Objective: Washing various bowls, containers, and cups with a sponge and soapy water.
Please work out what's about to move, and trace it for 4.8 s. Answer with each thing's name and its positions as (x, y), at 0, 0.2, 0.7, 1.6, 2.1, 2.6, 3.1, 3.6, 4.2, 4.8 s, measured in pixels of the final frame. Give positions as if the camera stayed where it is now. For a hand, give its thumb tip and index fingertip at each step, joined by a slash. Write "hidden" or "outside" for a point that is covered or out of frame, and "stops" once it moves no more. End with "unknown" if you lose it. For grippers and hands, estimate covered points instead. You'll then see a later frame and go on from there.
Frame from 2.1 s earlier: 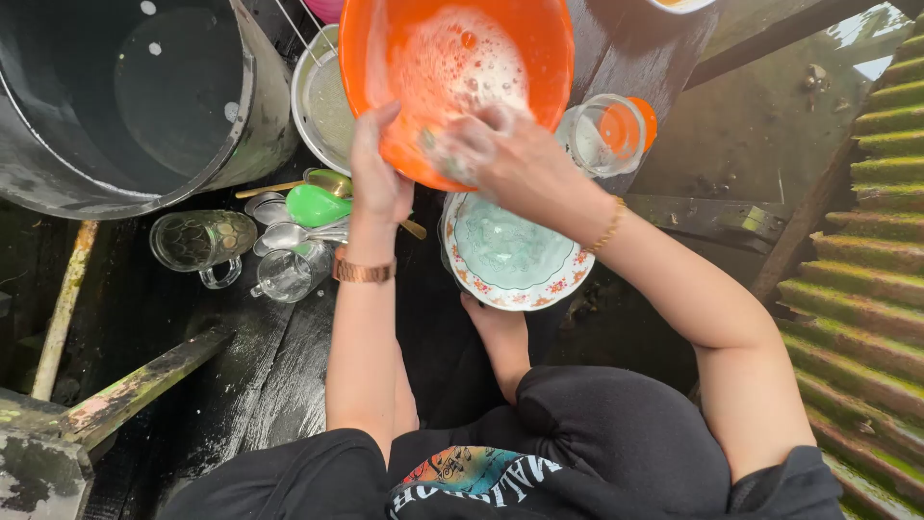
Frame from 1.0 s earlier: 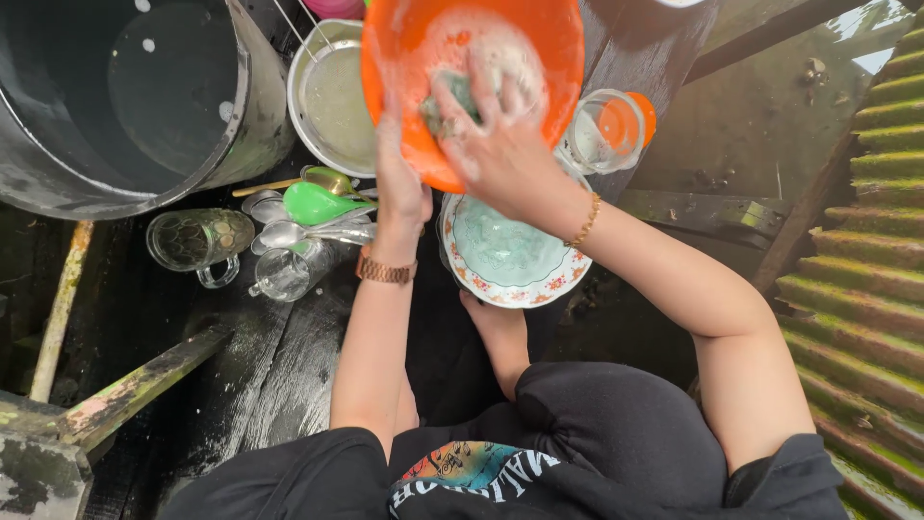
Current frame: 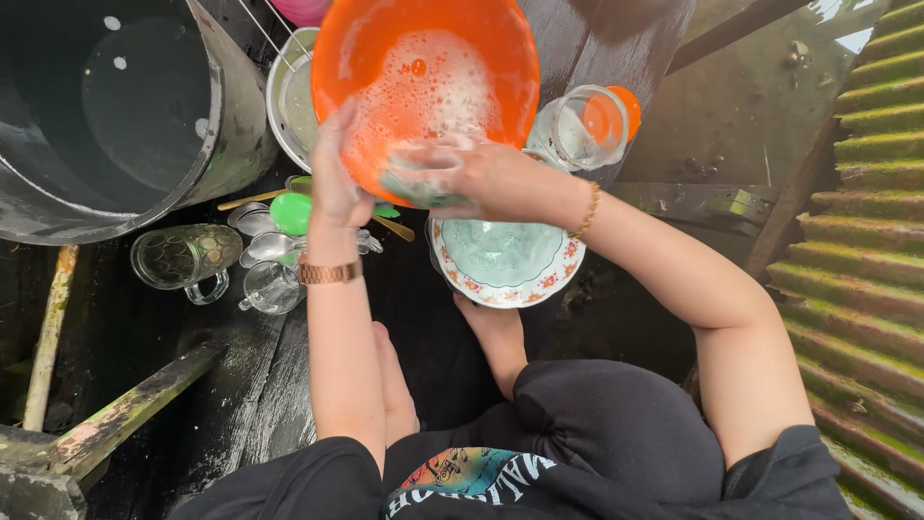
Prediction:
orange plastic bowl: (426, 87) (446, 90) (468, 87) (436, 65) (440, 67) (461, 79) (429, 76) (438, 64) (395, 67) (383, 85)
green soapy sponge: (414, 178) (407, 165) (382, 88) (385, 98) (356, 101) (353, 47) (464, 14) (379, 106) (401, 166) (499, 103)
left hand: (341, 102)/(377, 78) (355, 98)/(396, 78) (381, 110)/(413, 84) (355, 114)/(393, 79) (352, 133)/(378, 101) (383, 131)/(403, 100) (380, 114)/(388, 81) (364, 127)/(383, 89) (321, 100)/(349, 70) (277, 120)/(302, 80)
right hand: (438, 220)/(398, 181) (425, 210)/(394, 157) (410, 163)/(377, 115) (401, 162)/(387, 96) (388, 166)/(366, 87) (369, 121)/(348, 34) (465, 42)/(463, 4) (395, 162)/(373, 84) (408, 190)/(389, 147) (446, 76)/(426, 46)

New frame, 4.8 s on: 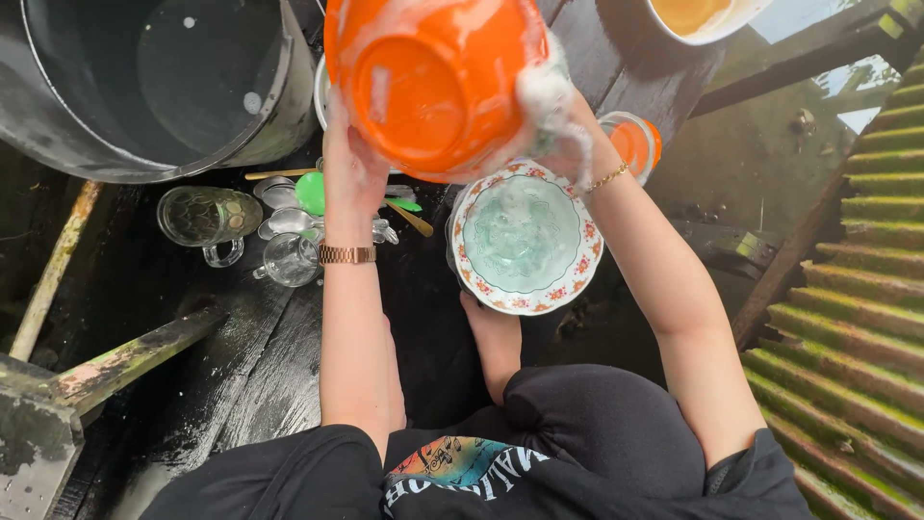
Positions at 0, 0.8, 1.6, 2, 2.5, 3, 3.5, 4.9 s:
orange plastic bowl: (435, 79) (408, 56) (428, 71) (437, 96) (439, 154) (441, 158) (448, 123) (430, 156)
green soapy sponge: (546, 113) (387, 146) (371, 97) outside (401, 66) (397, 78) outside (387, 65)
left hand: (330, 97)/(358, 64) (421, 135)/(389, 98) (417, 143)/(417, 136) (401, 144)/(387, 112) (408, 126)/(412, 122) (417, 143)/(419, 139) (409, 141)/(412, 135) (400, 126)/(411, 134)
right hand: (501, 80)/(484, 49) (378, 160)/(376, 104) (377, 119)/(353, 62) (503, 7)/outside (401, 81)/(388, 50) (408, 106)/(374, 58) (467, 38)/(441, 14) (420, 66)/(394, 25)

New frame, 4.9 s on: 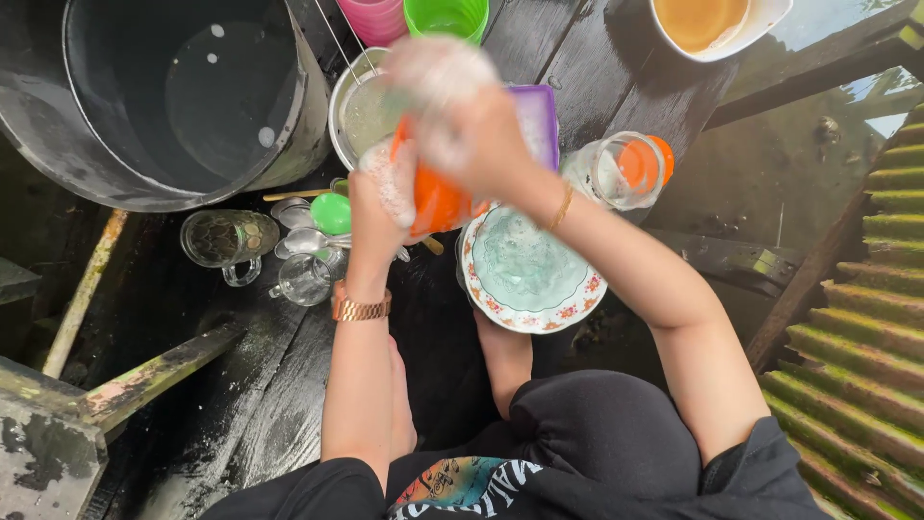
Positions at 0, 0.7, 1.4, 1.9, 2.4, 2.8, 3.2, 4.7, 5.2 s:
orange plastic bowl: (440, 173) (422, 118) (442, 180) (448, 153) (450, 122) (456, 160) (450, 147) (449, 151) (440, 178)
green soapy sponge: (397, 90) (481, 16) (381, 103) (434, 35) (499, 14) (456, 57) (440, 25) (451, 34) (386, 68)
left hand: (411, 146)/(422, 152) (355, 140)/(368, 125) (406, 142)/(416, 141) (410, 138)/(420, 133) (399, 139)/(414, 123) (418, 131)/(427, 131) (400, 135)/(406, 120) (410, 137)/(412, 125) (411, 138)/(419, 122)
right hand: (429, 89)/(403, 52) (483, 31)/(474, 14) (394, 124)/(379, 86) (445, 55)/(428, 23) (497, 25)/(483, 4) (453, 64)/(448, 43) (442, 66)/(419, 39) (438, 53)/(433, 26) (415, 86)/(395, 44)

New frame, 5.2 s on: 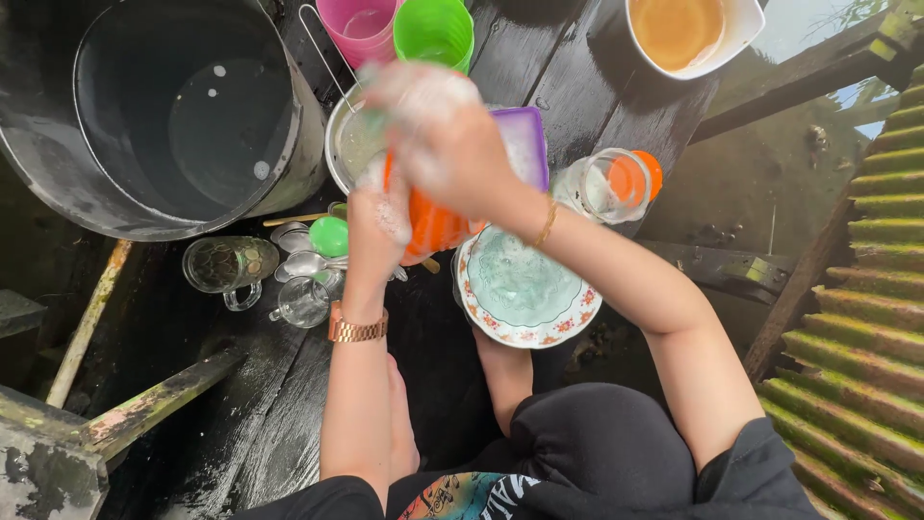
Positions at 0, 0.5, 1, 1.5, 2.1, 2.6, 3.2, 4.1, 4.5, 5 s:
orange plastic bowl: (433, 199) (434, 183) (440, 144) (443, 192) (437, 169) (441, 153) (447, 171) (446, 168) (441, 148) (444, 165)
green soapy sponge: (378, 98) (400, 84) (493, 38) (374, 118) (404, 65) (483, 45) (448, 67) (424, 52) (478, 36) (465, 53)
left hand: (404, 162)/(411, 147) (405, 162)/(412, 156) (383, 151)/(399, 137) (401, 162)/(411, 154) (398, 157)/(407, 146) (383, 165)/(398, 161) (394, 152)/(419, 146) (400, 159)/(412, 146) (382, 157)/(397, 138) (391, 152)/(412, 137)
right hand: (406, 113)/(386, 76) (407, 129)/(383, 97) (483, 45)/(478, 22) (389, 142)/(379, 122) (422, 65)/(406, 53) (483, 42)/(472, 19) (444, 72)/(434, 52) (435, 69)/(425, 42) (472, 47)/(462, 34) (460, 60)/(455, 38)

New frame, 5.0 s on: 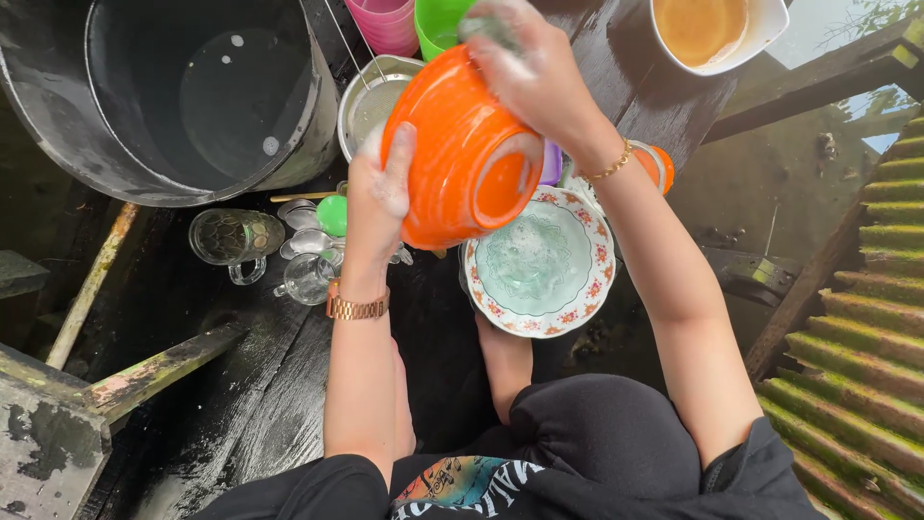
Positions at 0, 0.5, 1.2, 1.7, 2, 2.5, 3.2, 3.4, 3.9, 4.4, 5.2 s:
orange plastic bowl: (461, 147) (467, 150) (457, 171) (475, 163) (450, 132) (430, 122) (547, 133) (596, 167) (554, 232) (540, 242) (544, 247)
green soapy sponge: (488, 32) (468, 26) (410, 61) (479, 47) (508, 26) (444, 99) (596, 127) (607, 151) (631, 196) (608, 220) (639, 160)
left hand: (408, 131)/(429, 116) (416, 132)/(434, 119) (408, 135)/(424, 121) (429, 132)/(446, 128) (356, 118)/(386, 95) (353, 113)/(372, 87) (526, 141)/(519, 123) (612, 241)/(620, 226) (543, 306)/(549, 297) (515, 306)/(519, 302) (509, 304)/(507, 299)
right hand: (482, 39)/(478, 16) (451, 49)/(445, 21) (413, 93)/(404, 61) (470, 45)/(469, 21) (507, 51)/(498, 24) (426, 146)/(413, 101) (610, 70)/(592, 63) (690, 90)/(661, 98) (624, 222)/(619, 208) (609, 245)/(598, 223) (639, 174)/(642, 156)

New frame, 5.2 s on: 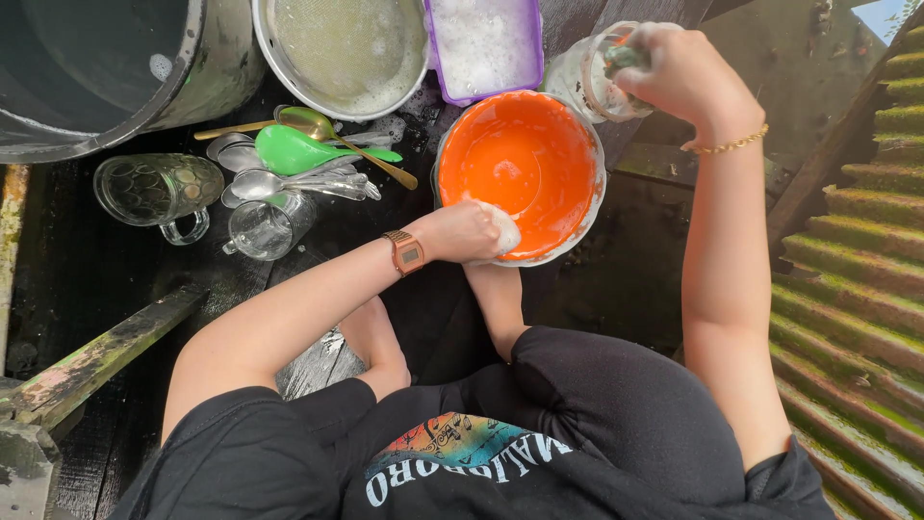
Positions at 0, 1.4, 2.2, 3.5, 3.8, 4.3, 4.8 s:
orange plastic bowl: (517, 175) (513, 191) (504, 193) (504, 187) (494, 198) stops
green soapy sponge: (624, 59) (577, 93) stops
left hand: (482, 241)/(480, 236) (483, 209)/(497, 164) (486, 201)/(497, 161) (493, 192)/(504, 163) (520, 92)/(527, 63) (373, 26)/outside (292, 40)/(293, 10)
right hand: (623, 78)/(627, 54) outside outside outside outside outside (576, 77)/(593, 69)

